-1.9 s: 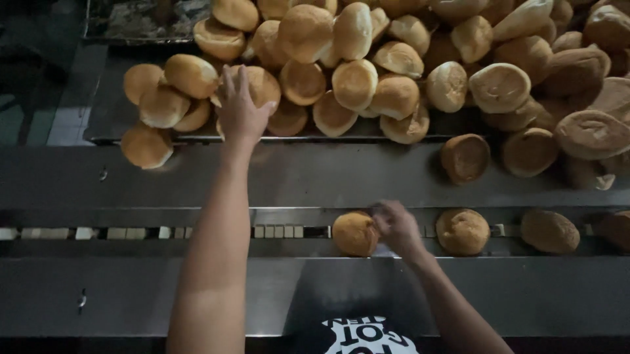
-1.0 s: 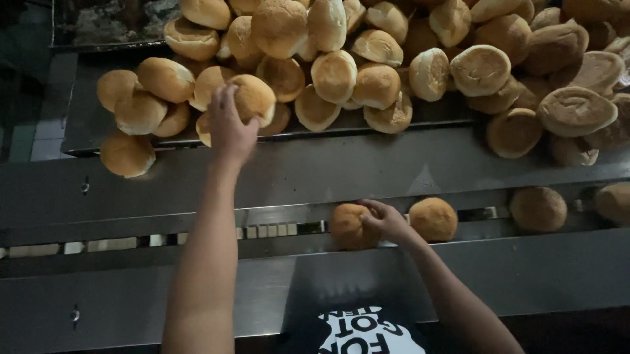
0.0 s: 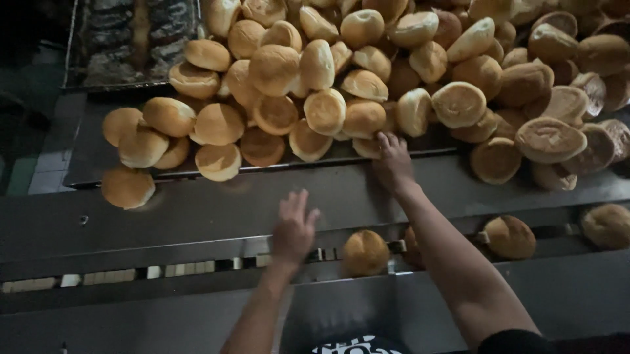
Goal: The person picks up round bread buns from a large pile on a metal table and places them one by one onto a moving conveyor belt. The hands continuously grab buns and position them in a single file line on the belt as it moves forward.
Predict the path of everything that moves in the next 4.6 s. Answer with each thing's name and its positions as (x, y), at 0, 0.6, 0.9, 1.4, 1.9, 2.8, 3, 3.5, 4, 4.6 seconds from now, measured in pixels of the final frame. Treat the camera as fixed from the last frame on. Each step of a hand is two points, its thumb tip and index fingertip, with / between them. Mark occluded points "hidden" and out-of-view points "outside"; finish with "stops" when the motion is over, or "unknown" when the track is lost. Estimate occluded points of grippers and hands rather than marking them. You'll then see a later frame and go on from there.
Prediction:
golden round bun: (369, 146) (379, 199) (380, 246) (615, 245) stops
dark brown bun: (262, 146) (268, 138) (296, 191) (347, 260) (522, 254) stops
pale golden bun: (414, 111) (414, 111) (414, 111) (490, 202) (505, 186) (383, 249) (405, 245) (457, 244) stops
golden round bun: (363, 118) (363, 118) (363, 118) (363, 118) (392, 188) (382, 273) outside stops
golden round bun: (551, 140) (551, 140) (551, 140) (551, 140) (551, 140) (551, 140) (551, 140) (561, 138) (557, 149) (436, 251)
golden round bun: (364, 87) (364, 87) (364, 87) (364, 87) (364, 87) (364, 87) (364, 87) (386, 154) (366, 176) (338, 257)
left hand: (316, 211)/(305, 190) (278, 153)/(266, 143) (276, 184)/(272, 183) (314, 242)/(306, 238) (385, 209)/(379, 180) (287, 250)/(276, 256) (297, 246)/(286, 238) (392, 186)/(390, 148) (355, 197)/(335, 176) (321, 269)/(301, 246)
right hand: (374, 161)/(379, 133) (388, 190)/(379, 195) (379, 225)/(372, 223) (453, 228)/(463, 211) (503, 200)/(517, 182) (397, 244)/(398, 234) (430, 247)/(427, 236) (548, 175)/(544, 140) (550, 161)/(549, 154) (404, 233)/(399, 224)

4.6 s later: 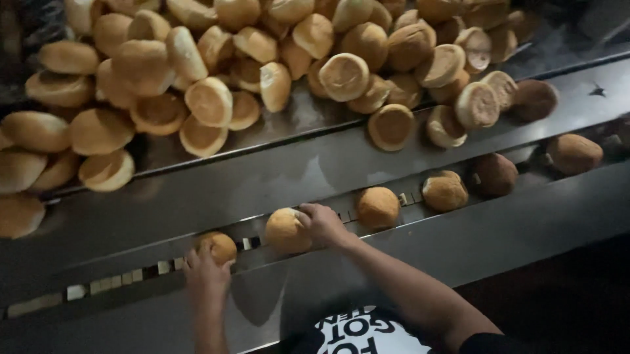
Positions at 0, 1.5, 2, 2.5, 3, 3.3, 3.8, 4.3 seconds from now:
golden round bun: (288, 230) (349, 208) (349, 208) (349, 208) hidden hidden hidden hidden
golden round bun: (215, 250) (263, 228) (263, 228) (263, 228) (263, 228) (263, 228) (263, 228) hidden
golden round bun: (392, 127) (248, 225) (205, 251) stops
golden round bun: hidden (171, 190) (214, 251) (247, 237) stops
golden round bun: hidden (174, 185) (174, 185) (178, 188) (164, 207) (170, 250) (235, 247) (279, 233)
golden round bun: hidden (315, 114) (315, 114) (313, 116) (256, 215) (262, 237) (310, 226) (310, 226)
pale golden bun: (345, 77) (345, 77) (345, 77) (345, 77) (345, 77) (345, 77) (345, 77) (341, 101)
left hand: (228, 262)/(205, 243) (182, 199)/(185, 198) (214, 243)/(210, 243) (218, 197)/(182, 172) (147, 216)/(141, 208) (146, 256)/(146, 246) (210, 239)/(207, 233) (223, 150)/(208, 133)
right hand: (297, 214)/(298, 205) (287, 223)/(287, 220) (316, 197)/(321, 190) (318, 135)/(316, 107) (277, 223)/(263, 196) (274, 260)/(257, 238) (325, 198)/(316, 177) (340, 110)/(348, 95)

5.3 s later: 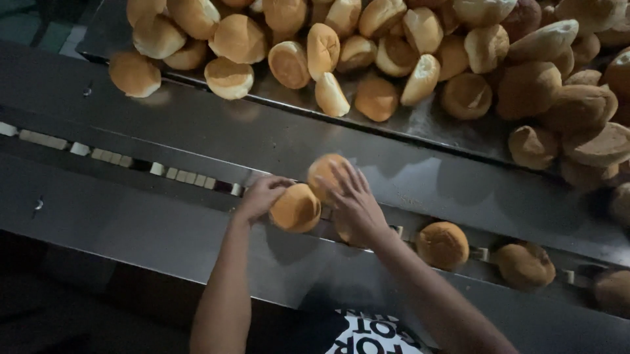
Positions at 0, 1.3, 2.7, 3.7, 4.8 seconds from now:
golden round bun: (295, 207) (485, 252) (485, 252) hidden hidden
golden round bun: (330, 177) (426, 231) (426, 231) hidden hidden
golden round bun: (534, 147) (541, 141) (487, 246) (487, 246) hidden
golden round bun: (376, 98) (376, 98) (301, 203) (496, 241) (496, 241)
dark brown bun: outside outside outside (505, 163) (429, 232)
pale golden bun: outside outside outside (437, 182) (356, 216)
left hand: (286, 190)/(293, 181) (368, 149)/(365, 130) (298, 220)/(294, 202) (430, 205)/(441, 162) (309, 195)/(304, 201)
right hand: (343, 218)/(317, 181) (510, 150)/(544, 137) (449, 217)/(449, 193) (477, 164)/(511, 166) (418, 218)/(430, 210)

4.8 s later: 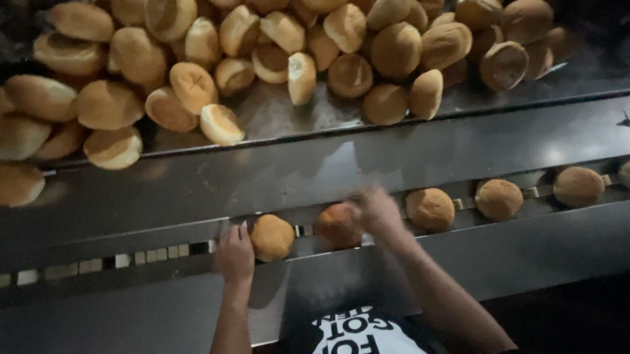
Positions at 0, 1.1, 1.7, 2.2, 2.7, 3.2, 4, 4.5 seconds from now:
dark brown bun: (340, 225) (420, 220) (420, 220) (420, 220) hidden hidden hidden hidden
pale golden bun: (272, 237) (350, 231) (350, 231) (350, 231) (350, 231) (350, 231) hidden hidden
golden round bun: (426, 94) (297, 228) (306, 283) (306, 283) (306, 283) (306, 283) hidden hidden
golden round bun: (385, 103) (385, 103) (385, 103) (264, 168) (147, 252) (225, 242) (597, 247) (597, 247)
pale golden bun: (222, 125) (198, 136) (257, 238) (302, 234) stops
golden round bun: (349, 76) (349, 76) (349, 76) (310, 111) (257, 247) (593, 213) stops
left hand: (241, 227)/(240, 234) (193, 153)/(186, 150) (231, 232)/(224, 229) (266, 189)/(249, 164) (178, 257)/(140, 245) (237, 247)/(228, 233) (232, 7)/outside (217, 123)/(195, 99)
right hand: (348, 206)/(359, 193) (316, 221)/(317, 202) (339, 200)/(337, 188) (320, 140)/(316, 131) (281, 238)/(283, 219) (316, 206)/(315, 195) outside (283, 91)/(284, 64)

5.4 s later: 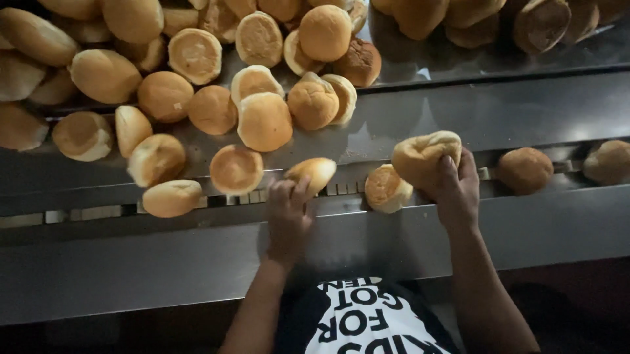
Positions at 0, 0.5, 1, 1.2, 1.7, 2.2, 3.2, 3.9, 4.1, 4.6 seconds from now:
golden round bun: (388, 188) (410, 181) (438, 158) (404, 157) (168, 233) (154, 208) (349, 203) stops
golden round bun: (427, 159) (449, 204) (503, 192) (478, 181) (515, 203) (515, 203) (515, 203) hidden hidden hidden
golden round bun: (310, 177) (418, 208) (418, 208) (418, 208) (418, 208) (418, 208) (418, 208) hidden hidden hidden
golden round bun: (236, 169) (236, 169) (236, 169) (236, 169) (363, 198) (413, 191) (433, 203) (246, 217) (273, 203) (523, 166)
golden round bun: (172, 198) (172, 198) (172, 198) (172, 198) (172, 198) (172, 198) (172, 198) (562, 179) outside outside
golden round bun: (156, 160) (156, 160) (156, 160) (156, 160) (156, 160) (156, 160) (156, 160) (156, 160) (472, 188) (505, 176)
left hand: (306, 197)/(309, 178) (395, 222)/(389, 183) (423, 169)/(417, 158) (378, 171)/(373, 158) (158, 245)/(136, 253) (143, 218)/(123, 234) (391, 214)/(365, 182) (226, 210)/(220, 202) (252, 192)/(240, 185) (327, 144)/(311, 108)
right hand: (447, 156)/(450, 145) (456, 178)/(446, 188) (513, 171)/(502, 171) (478, 164)/(488, 169) (386, 187)/(398, 154) (417, 189)/(434, 166) (403, 240)/(411, 215) (537, 163)/(562, 157) (457, 183)/(474, 155) (466, 164)/(483, 147)

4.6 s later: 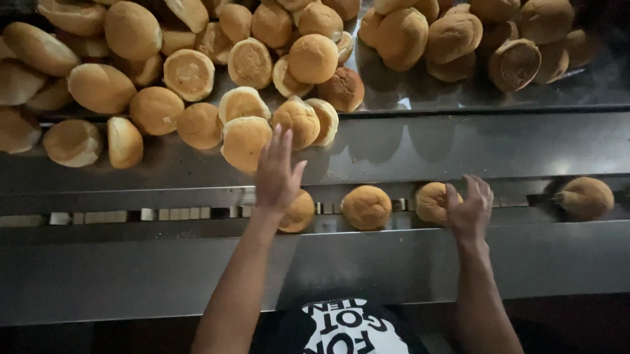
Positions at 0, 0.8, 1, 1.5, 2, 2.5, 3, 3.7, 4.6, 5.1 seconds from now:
golden round bun: (436, 203) outside outside outside hidden hidden hidden hidden hidden hidden
golden round bun: (295, 124) (276, 182) (313, 202) (377, 193) (377, 193) (377, 193) (377, 193) (377, 193) hidden hidden
pale golden bun: (324, 122) (619, 179) (608, 195) hidden hidden hidden hidden hidden hidden hidden
golden round bun: (246, 144) (246, 144) (246, 144) (282, 154) (224, 192) (214, 208) (200, 203) stops
dark brown bun: (342, 89) (342, 89) (342, 89) (342, 89) (314, 185) (339, 206) (339, 206) (339, 206) hidden hidden
golden round bun: (313, 58) (313, 58) (313, 58) (313, 58) (313, 58) (313, 58) (321, 76) (257, 220) (214, 173) (214, 173)
pale golden bun: (243, 104) (243, 104) (243, 104) (243, 104) (243, 104) (243, 104) (237, 99) (275, 184) (263, 207) (263, 207)
golden round bun: (200, 126) (200, 126) (200, 126) (200, 126) (200, 126) (200, 126) (200, 126) (200, 126) (199, 126) (263, 210)
left hand: (305, 162)/(289, 127) (254, 219)/(246, 192) (287, 237)/(291, 216) (311, 184)/(291, 161) (247, 211)/(225, 184) (272, 202)/(257, 177) (252, 125)/(242, 98) (280, 178)/(270, 163) (173, 173)/(153, 158) (125, 153)/(105, 145)
right hand: (441, 190)/(458, 175) (598, 188)/(627, 189) (583, 204)/(610, 197) (397, 111)/(410, 81) (327, 201)/(317, 159) (334, 146)/(344, 119) (336, 99)/(349, 70) (286, 229)/(289, 196) (194, 148)/(186, 115) (263, 226)/(252, 197)

